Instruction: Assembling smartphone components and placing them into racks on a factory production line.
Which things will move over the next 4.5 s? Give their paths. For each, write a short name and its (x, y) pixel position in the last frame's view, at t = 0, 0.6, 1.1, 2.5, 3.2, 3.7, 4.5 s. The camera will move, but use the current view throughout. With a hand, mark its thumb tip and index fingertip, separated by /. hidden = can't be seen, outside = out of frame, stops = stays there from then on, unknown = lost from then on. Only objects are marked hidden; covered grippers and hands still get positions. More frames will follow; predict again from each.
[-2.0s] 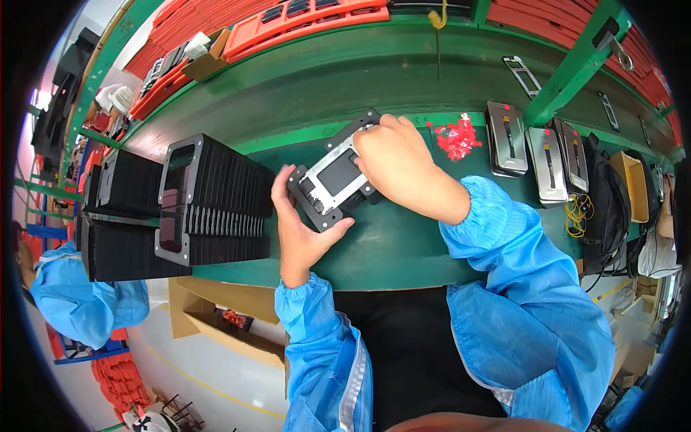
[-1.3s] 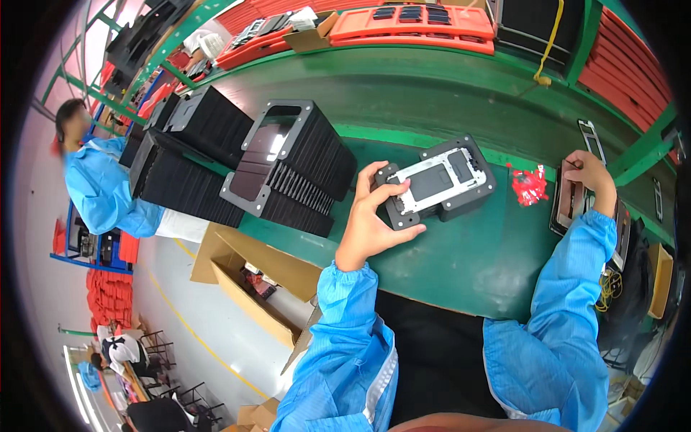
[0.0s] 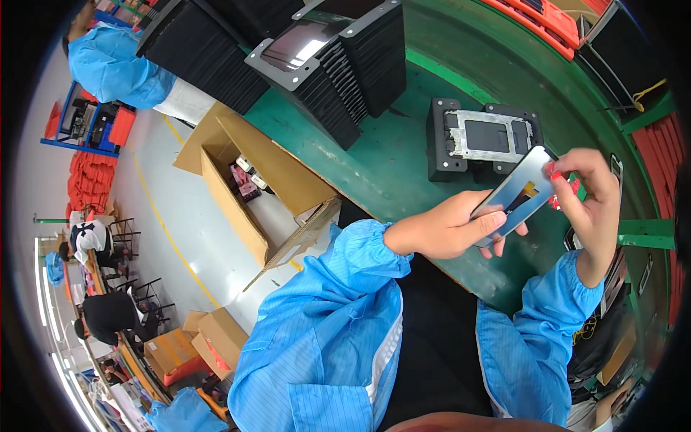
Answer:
phone screen panel: (515, 197) (502, 217) (499, 158) (509, 134) (499, 136) (493, 137) (490, 137)
pry tool on yellow cord: (626, 106) (626, 106) (626, 106) (626, 106) (626, 106) (626, 106) (473, 201)
protective film with red tab: (552, 171) (567, 140) hidden hidden hidden hidden hidden
left hand: (504, 216)/(521, 211) (491, 223)/(499, 225) (467, 159)/(507, 173) (495, 151)/(506, 93) (487, 155)/(500, 103) (453, 150)/(458, 107) (450, 179)/(472, 119)
right hand: (561, 176)/(561, 164) (563, 142)/(568, 147) (545, 177)/(545, 168) (533, 135)/(532, 136) (521, 140)/(531, 148) (643, 145)/(646, 139) (448, 215)/(477, 214)

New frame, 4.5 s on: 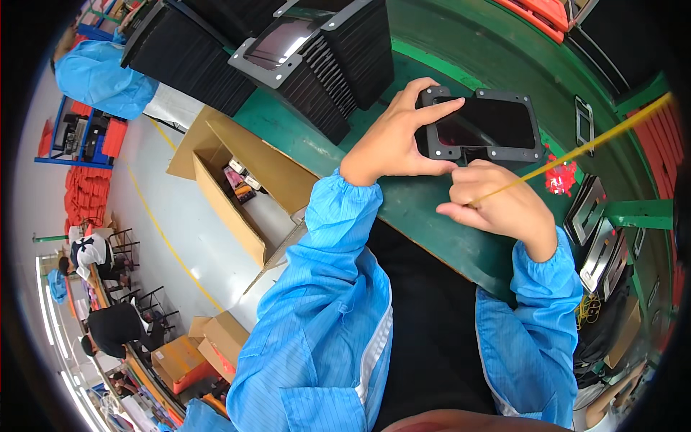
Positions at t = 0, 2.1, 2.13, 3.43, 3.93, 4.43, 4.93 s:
phone screen panel: (483, 123) (279, 34) stops
black fixture tray: (482, 126) (279, 37) stops
pry tool on yellow cord: (469, 189) (592, 58) stops
left hand: (444, 168)/(464, 106) (459, 171)/(437, 82) stops
right hand: (444, 204)/(474, 202) (565, 103)/(562, 101) (564, 100)/(561, 99) (581, 110)/(580, 107) (580, 108)/(579, 104) (579, 108)/(578, 105) (564, 98)/(563, 90)

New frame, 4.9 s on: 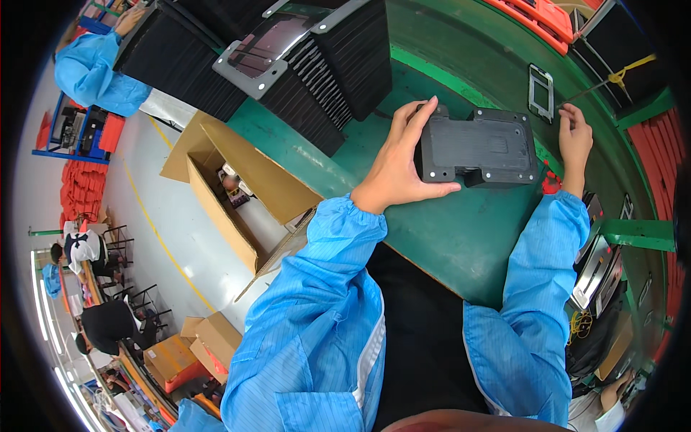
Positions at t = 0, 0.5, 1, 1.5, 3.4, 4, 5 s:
silver phone midframe: (541, 93) (531, 85) (518, 87) (557, 107) (470, 149) stops
phone screen panel: hidden (583, 230) (583, 230) (583, 230) (583, 230) (575, 235) (509, 247)
right hand: (567, 114)/(567, 105) (535, 101)/(536, 82) (521, 93)/(518, 81) (571, 118)/(575, 127) (575, 224)/(589, 206) (584, 207)/(595, 191) (532, 257)/(527, 229)

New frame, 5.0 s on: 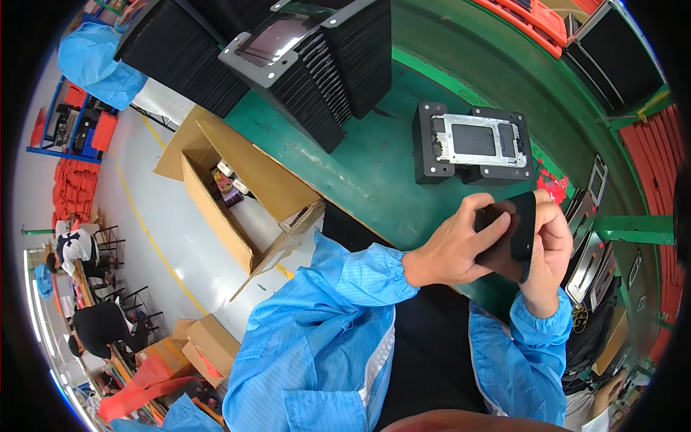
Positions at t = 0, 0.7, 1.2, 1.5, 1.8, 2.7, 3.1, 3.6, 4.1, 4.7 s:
phone screen panel: (507, 235) (502, 195) (483, 173) (496, 164) (464, 105) (485, 123) (479, 130) (476, 134) (484, 132) (470, 135)
left hand: (498, 259)/(513, 208) (484, 238)/(507, 208) (442, 174)/(493, 181) (438, 180)/(488, 163) (422, 152)/(454, 112) (476, 144)/(476, 92) (465, 153)/(474, 101) (458, 155)/(466, 106) (491, 143)/(493, 90) (417, 149)/(425, 108)
right hand: (531, 243)/(524, 219) (579, 218)/(572, 214) (551, 188)/(554, 166) (497, 253)/(466, 215) (546, 142)/(533, 119) (525, 117)/(503, 97) (504, 140)/(503, 94) (504, 150)/(503, 95) (507, 147)/(505, 95) (510, 140)/(504, 94)

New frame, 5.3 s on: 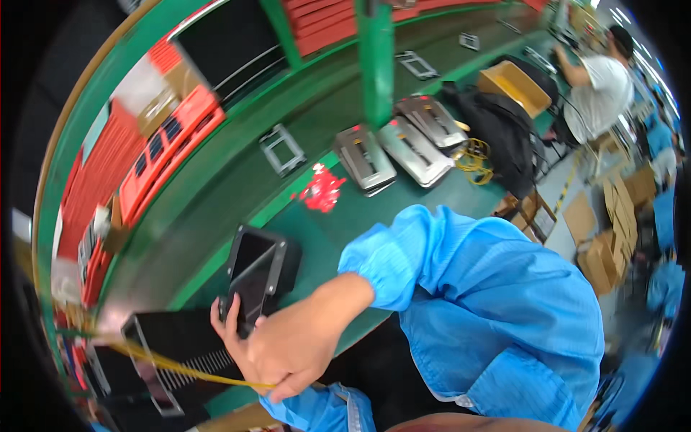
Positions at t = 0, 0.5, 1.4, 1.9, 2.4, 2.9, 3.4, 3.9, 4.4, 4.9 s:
silver phone midframe: (282, 149) (282, 149) (282, 149) (282, 149) (282, 149) (231, 191) (242, 291) (253, 279) (256, 276) (244, 288)
phone screen panel: (252, 275) (249, 273) (224, 293) (147, 369) (150, 386) stops
phone screen panel: (365, 158) (365, 158) (365, 158) (365, 158) (365, 158) (365, 158) (365, 158) (365, 157) (347, 154) (285, 292)
black fixture tray: (254, 279) (252, 276) (224, 295) (149, 370) (152, 387) stops
pry tool on yellow cord: (265, 362) (278, 334) (277, 307) (271, 304) (250, 54) stops
protective film with red tab: (355, 130) (355, 130) (355, 130) (355, 130) (355, 130) (355, 130) (355, 130) (345, 126) (335, 123) (305, 172)
left hand: (255, 322)/(232, 302) (272, 324)/(232, 294) (250, 334)/(214, 312) (178, 392)/(150, 387) (287, 306)/(228, 290) (285, 310)/(215, 301) (289, 308)/(241, 294) (281, 313)/(247, 299) (281, 315)/(242, 300) (304, 302)/(307, 275)
right hand: (276, 394)/(284, 371) (297, 361)/(301, 339) (292, 333)/(302, 321) (274, 319)/(296, 303) (250, 144)/(247, 141) (257, 171)/(261, 164) (265, 261)/(269, 252) (351, 145)/(344, 128) (328, 142)/(329, 125) (276, 274)/(264, 276)

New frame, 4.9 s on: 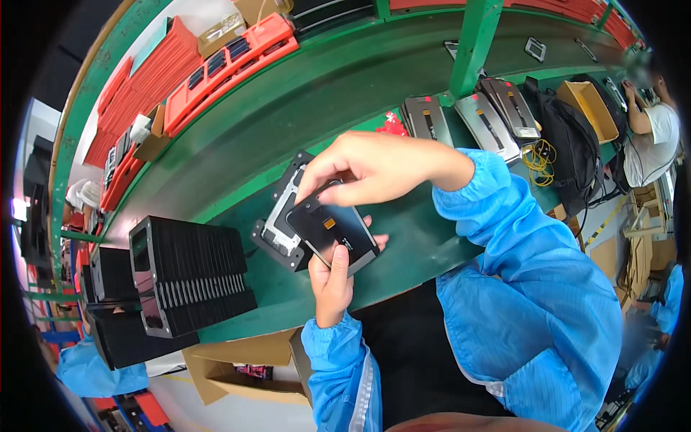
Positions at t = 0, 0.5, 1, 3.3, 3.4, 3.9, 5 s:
phone screen panel: (333, 229) (334, 232) (315, 234) (298, 205) (297, 207) (295, 214) (264, 233)
pry tool on yellow cord: outside outside outside (348, 97) (329, 115) (329, 251) (304, 238)
protective film with red tab: (386, 111) (317, 193) (382, 132) hidden hidden hidden hidden
left hand: (344, 246)/(352, 219) (336, 243)/(350, 222) (303, 255)/(333, 221) (290, 253)/(264, 223) (290, 252)/(265, 222) (310, 266)/(273, 221) (268, 273)/(238, 243)
right hand: (329, 207)/(315, 206) (328, 194)/(317, 193) (379, 134)/(381, 131) (328, 83)/(308, 96) (350, 54)/(305, 119) (331, 276)/(342, 261) (314, 257)/(326, 251)

